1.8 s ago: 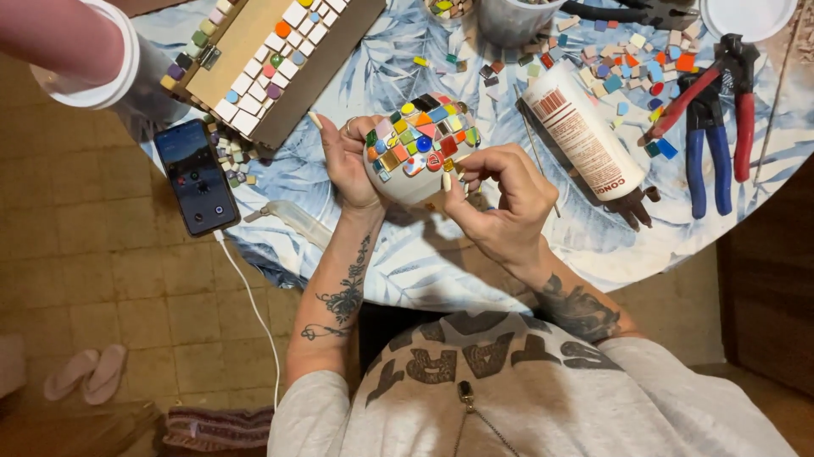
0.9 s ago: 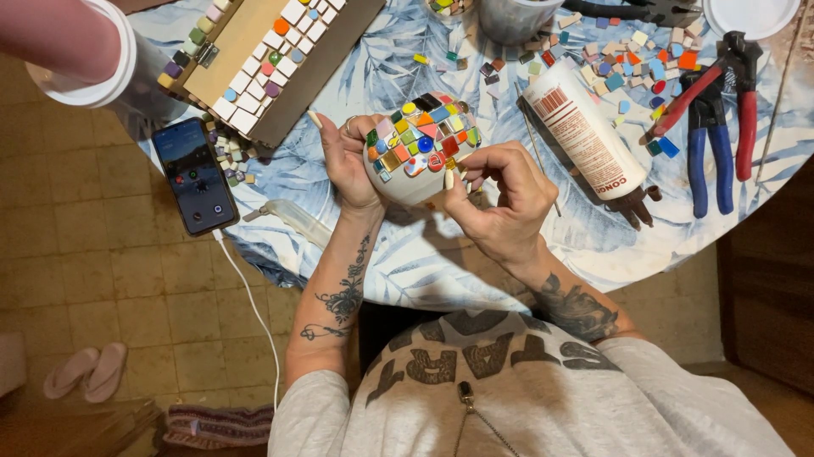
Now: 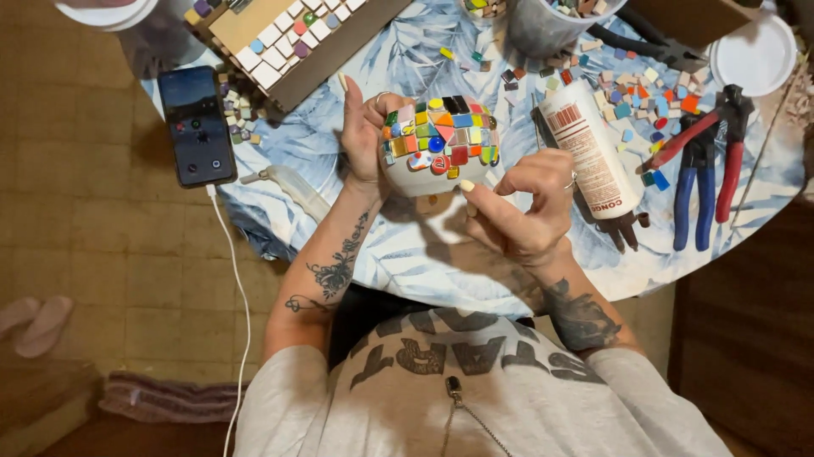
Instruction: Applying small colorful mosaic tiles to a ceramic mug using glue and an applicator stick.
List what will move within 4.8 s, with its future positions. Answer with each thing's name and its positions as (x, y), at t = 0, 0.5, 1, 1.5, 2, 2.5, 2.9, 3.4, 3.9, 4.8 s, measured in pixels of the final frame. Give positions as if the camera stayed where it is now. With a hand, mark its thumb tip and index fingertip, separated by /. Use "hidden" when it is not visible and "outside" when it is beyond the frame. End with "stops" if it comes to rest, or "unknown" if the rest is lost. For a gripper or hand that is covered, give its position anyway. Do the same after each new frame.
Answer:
ceramic mug covered with mosaic tiles: (438, 145) (439, 146) (438, 146) (428, 149) (437, 148) (409, 138) stops
small yellow square glass tile: (453, 173) (455, 172) (456, 171) (435, 179) (454, 169) (406, 159) (410, 159) stops
left hand: (347, 81)/(394, 136) (348, 82)/(391, 140) (347, 83)/(389, 140) (335, 84)/(381, 140) (345, 88)/(392, 142) (319, 85)/(362, 136) (312, 85)/(364, 112) (312, 86)/(363, 122) (312, 85)/(365, 115) (314, 87)/(360, 134)
right hand: (468, 201)/(473, 186) (459, 214)/(465, 182) (461, 198)/(464, 180) (417, 273)/(439, 271) (409, 289)/(443, 292) (408, 289)/(433, 289) (401, 280)/(421, 284) stops

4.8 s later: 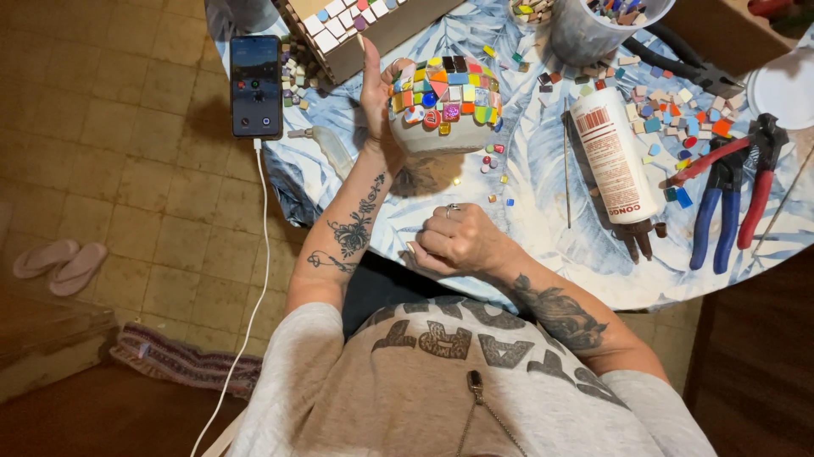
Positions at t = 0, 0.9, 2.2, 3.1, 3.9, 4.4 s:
ceramic mug covered with mosaic tiles: (444, 104) (449, 107) (456, 103) (456, 101) (423, 101) (429, 97)
white glue bottle with brown nozzle: (614, 157) (614, 157) (619, 146) outside (787, 161) (787, 161)
small yellow square glass tile: (444, 128) (443, 130) (448, 127) (442, 127) (413, 119) (424, 116)
left hand: (367, 43)/(401, 93) (379, 41)/(402, 99) (395, 34)/(415, 95) (406, 33)/(423, 68) (347, 54)/(381, 20) (340, 46)/(392, 35)
right hand: (414, 238)/(431, 246) (417, 240)/(443, 249) (605, 183)/(656, 142) (794, 184)/outside (536, 186)/(537, 175) (496, 141)/(494, 129)

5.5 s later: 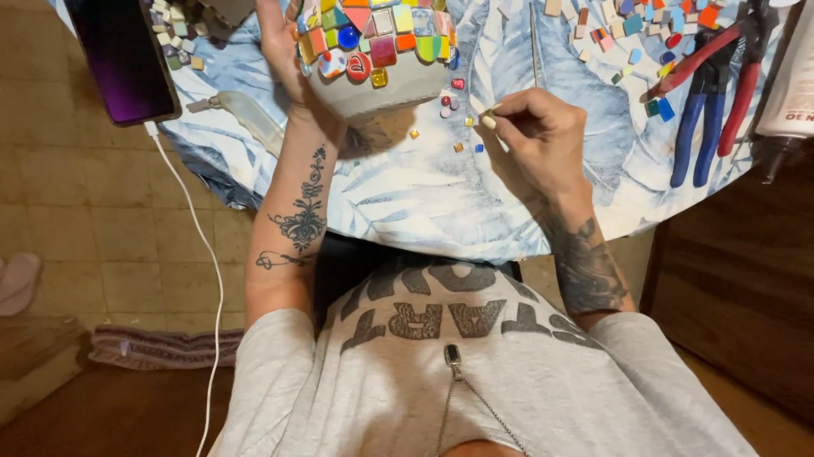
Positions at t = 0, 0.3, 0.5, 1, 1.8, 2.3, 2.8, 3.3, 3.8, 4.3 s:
ceramic mug covered with mosaic tiles: (375, 53) (379, 56) (380, 57) (381, 67) (391, 66) (382, 68) (385, 69) (384, 69) (381, 73) (382, 64)
white glue bottle with brown nozzle: (791, 76) (791, 76) (791, 76) outside (789, 91) (661, 142) (725, 113) (708, 132) (712, 127) (697, 134)
small yellow square glass tile: (379, 79) (383, 82) (385, 85) (387, 104) (411, 85) (409, 84) (414, 87) (414, 87) (411, 90) (413, 82)
left hand: (255, 0)/outside outside outside outside/(321, 49) outside/(332, 61) outside/(329, 60) outside/(331, 61) outside/(330, 63) outside/(326, 72) outside/(327, 64)
right hand: (491, 114)/(496, 108) (487, 114)/(488, 116) (495, 116)/(493, 118) (759, 100)/outside (725, 136)/outside (542, 176)/(544, 24) (568, 136)/(796, 100) (591, 125)/(751, 136) (597, 123)/(756, 137) (583, 127)/(630, 95)

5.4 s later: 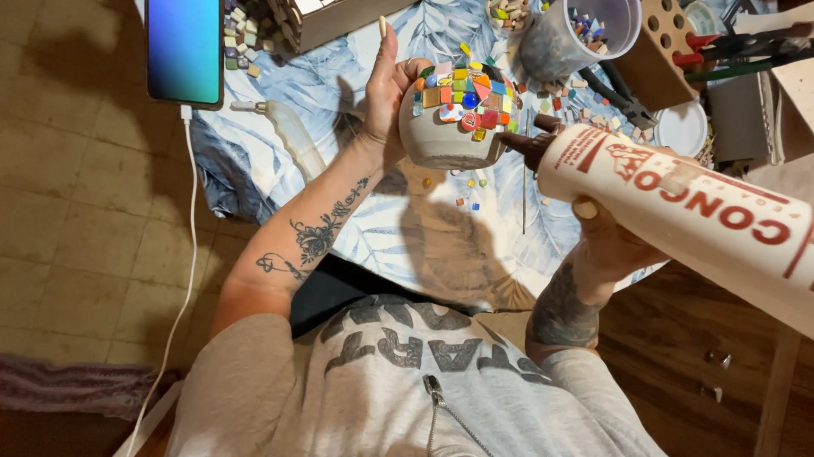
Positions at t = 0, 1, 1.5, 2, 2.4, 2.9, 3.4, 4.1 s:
ceramic mug covered with mosaic tiles: (459, 116) (469, 114) (441, 110) (437, 106) (451, 101) (444, 101) (452, 100) (431, 105)
white glue bottle with brown nozzle: (683, 216) (667, 180) (701, 229) (697, 209) stops
round lilac glass bead: hidden (472, 173) (472, 173) (472, 173) (468, 171) (495, 169) (496, 172) (486, 171)
small yellow square glass tile: (480, 135) (470, 133) (441, 120) (438, 118) (453, 120) (446, 116) (454, 115) (434, 117)
left hand: (391, 32)/(410, 98) (414, 42)/(468, 71) (383, 41)/(434, 22) (375, 43)/(428, 30) (384, 32)/(440, 54) (375, 34)/(433, 29) (385, 31)/(448, 42) (374, 52)/(386, 17)
right hand: (589, 201)/(691, 210) (681, 191)/(663, 169) (681, 233)/(709, 239) (538, 189)/(540, 181) (470, 180)/(475, 169) (506, 175)/(496, 160) (510, 185)/(499, 164) (490, 179)/(499, 171)

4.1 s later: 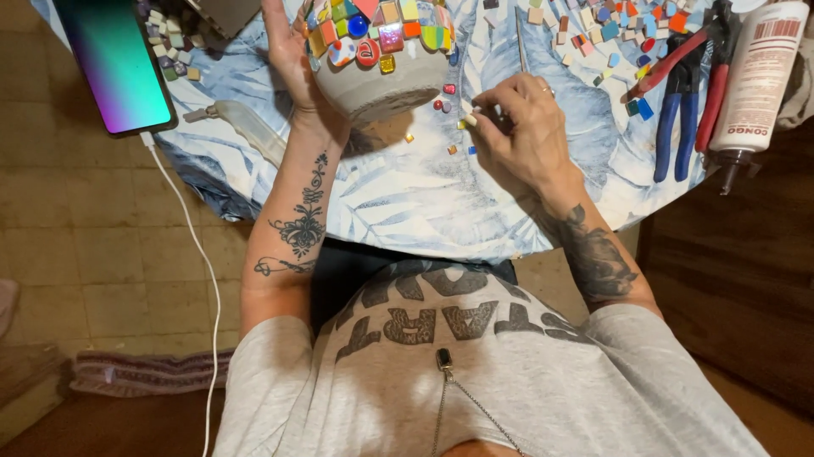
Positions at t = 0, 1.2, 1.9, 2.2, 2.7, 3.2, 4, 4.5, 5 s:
round lilac glass bead: (468, 108) (468, 99) (510, 63) (426, 71) (417, 53) (420, 49) (423, 47) (421, 74) (421, 75)
small yellow square glass tile: (387, 63) (390, 66) (394, 66) (394, 68) (396, 72) (393, 81) (394, 82) (394, 88) (394, 88)
left hand: (290, 11)/outside outside/(328, 2) outside/(332, 23) outside/(329, 25) outside/(328, 38) outside/(329, 36) outside/(329, 36) outside/(324, 52) outside/(329, 44)
right hand: (474, 116)/(482, 104) (465, 111)/(466, 90) (499, 70)/(512, 53) (425, 74)/(432, 52) (417, 64)/(438, 32) (431, 55)/(445, 35) (429, 46)/(437, 36) (459, 70)/(465, 41) (448, 78)/(435, 62)

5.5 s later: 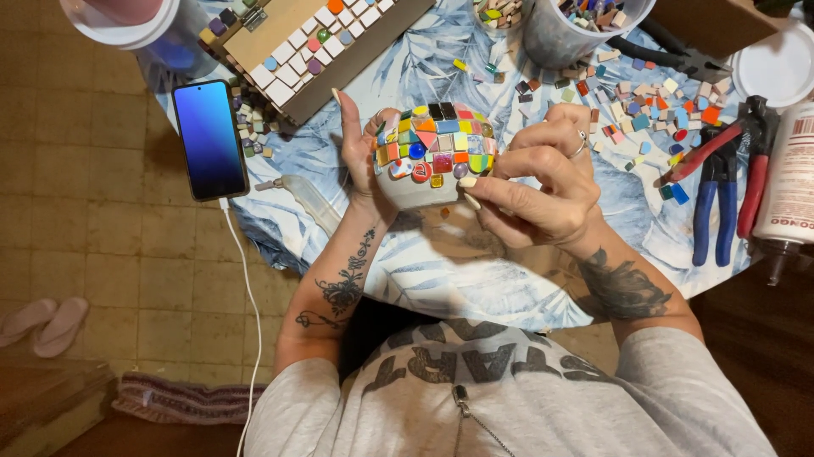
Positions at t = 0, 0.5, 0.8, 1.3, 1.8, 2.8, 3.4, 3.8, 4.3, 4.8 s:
round lilac glass bead: (460, 170) (464, 173) (463, 173) (463, 174) (450, 189) stops
small yellow square glass tile: (436, 182) (440, 183) (440, 183) (441, 184) (425, 197) (433, 196) stops
right hand: (479, 191)/(469, 179) (480, 191)/(474, 175) (484, 187)/(473, 175) (485, 187)/(474, 175) (578, 146)/(563, 140) (469, 208)/(461, 199) (469, 205)/(457, 199) (466, 206)/(461, 199) (470, 223)/(469, 197) (471, 227)/(468, 195)

